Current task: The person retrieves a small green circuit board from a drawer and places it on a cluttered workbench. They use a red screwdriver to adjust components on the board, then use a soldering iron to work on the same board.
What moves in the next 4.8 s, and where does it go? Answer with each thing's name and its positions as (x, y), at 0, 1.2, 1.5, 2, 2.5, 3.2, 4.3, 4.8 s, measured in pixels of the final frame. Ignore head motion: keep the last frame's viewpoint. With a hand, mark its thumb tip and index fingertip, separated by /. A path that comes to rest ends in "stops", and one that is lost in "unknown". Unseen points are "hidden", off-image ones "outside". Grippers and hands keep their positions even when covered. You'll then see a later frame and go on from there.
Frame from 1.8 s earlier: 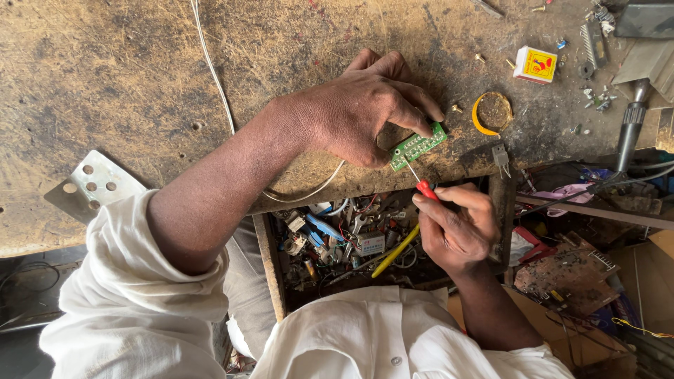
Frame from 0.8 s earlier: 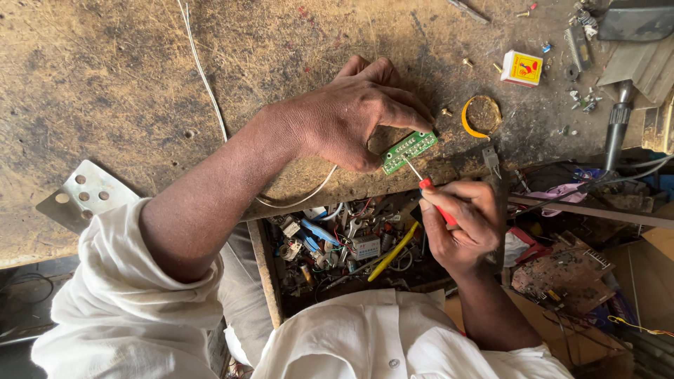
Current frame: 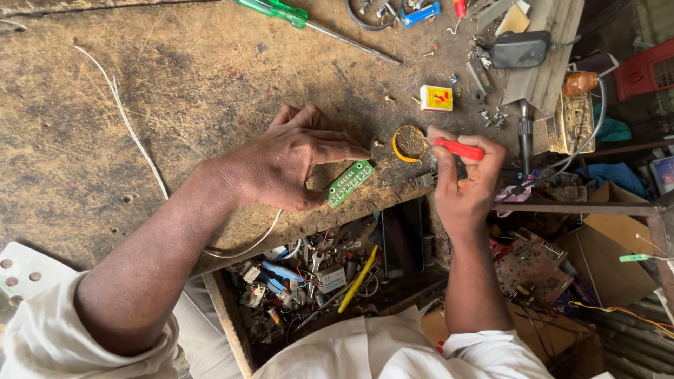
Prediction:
small red screwdriver: (448, 145) (456, 149) (421, 191) (393, 199) (420, 191) (394, 196) stops
right hand: (442, 149)/(464, 141) (447, 147)/(468, 148) (419, 192)/(440, 186) (389, 199)/(399, 193) (421, 191)/(435, 183) (393, 198)/(399, 191) stops

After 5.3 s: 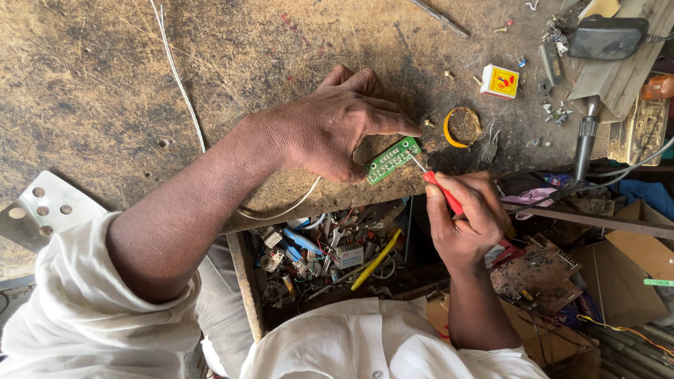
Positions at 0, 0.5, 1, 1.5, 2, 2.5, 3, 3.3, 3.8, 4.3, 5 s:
small red screwdriver: (435, 182) (439, 181) (444, 180) (444, 176) (445, 175) (425, 187) (424, 187) (426, 189) (421, 192) (418, 193) (410, 195)
right hand: (434, 180)/(442, 174) (436, 179)/(444, 172) (444, 176)/(452, 169) (451, 171)/(453, 169) (453, 172)/(456, 168) (427, 185)/(433, 179) (424, 188)/(432, 182) (425, 190)/(431, 187) (418, 195)/(426, 188) (414, 196)/(422, 189) (409, 203)/(408, 204)

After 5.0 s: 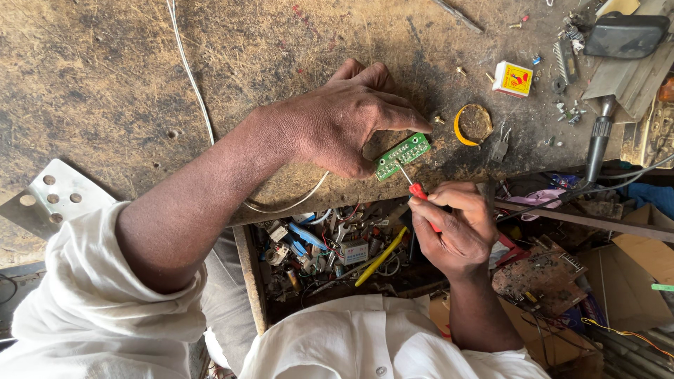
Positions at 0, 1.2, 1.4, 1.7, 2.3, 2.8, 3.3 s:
small green circuit board: (402, 156) (404, 157) (404, 157) (403, 157) (403, 157) (398, 161) (398, 142)
small red screwdriver: (418, 193) (422, 194) (422, 197) (415, 196) (420, 193) (562, 150) (552, 116)
right hand: (416, 200)/(416, 201) (414, 202)/(414, 208) (416, 202)/(414, 210) (416, 201)/(409, 210) (419, 198)/(420, 203) (541, 144)/(556, 137) (543, 111)/(554, 104)

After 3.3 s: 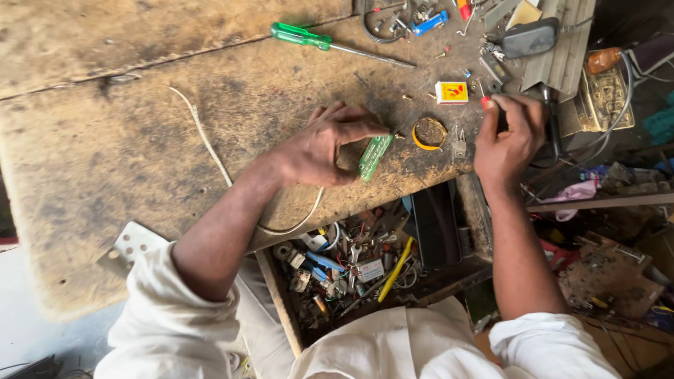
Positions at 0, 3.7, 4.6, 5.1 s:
small green circuit board: (375, 156) (335, 77) (363, 104) (371, 118)
soldering iron with black handle: (552, 114) (552, 114) (552, 114) (600, 152)
white wire: (229, 182) (353, 196) (354, 224) (351, 225)
left hand: (357, 183)/(392, 133) (365, 80)/outside (354, 129)/(375, 79) (352, 141)/(386, 94)
right hand: (491, 103)/(497, 95) (366, 378)/(359, 378) (549, 143)/(574, 130) (611, 194)/(618, 179)

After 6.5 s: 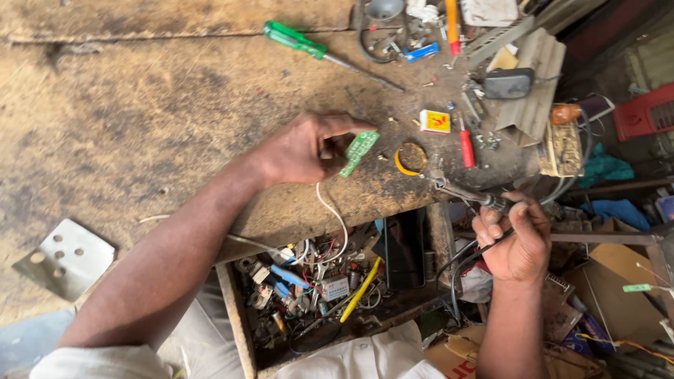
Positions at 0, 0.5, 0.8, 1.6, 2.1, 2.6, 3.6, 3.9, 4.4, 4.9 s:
soldering iron with black handle: (491, 201) (453, 196) (447, 192) (444, 193) (445, 187) stops
left hand: (329, 159)/(374, 132) (342, 160)/(377, 127) (346, 160)/(374, 134) (350, 159)/(375, 141) (347, 158)/(372, 143) (348, 159)/(368, 145) stops
right hand: (524, 212)/(508, 202) (478, 206)/(483, 199) (471, 205)/(476, 198) (467, 202)/(476, 195) (469, 196)/(472, 187) (464, 190)/(470, 180) (469, 192)/(469, 182) (476, 194)/(474, 186) (472, 195)/(471, 187) (469, 193)/(469, 186)

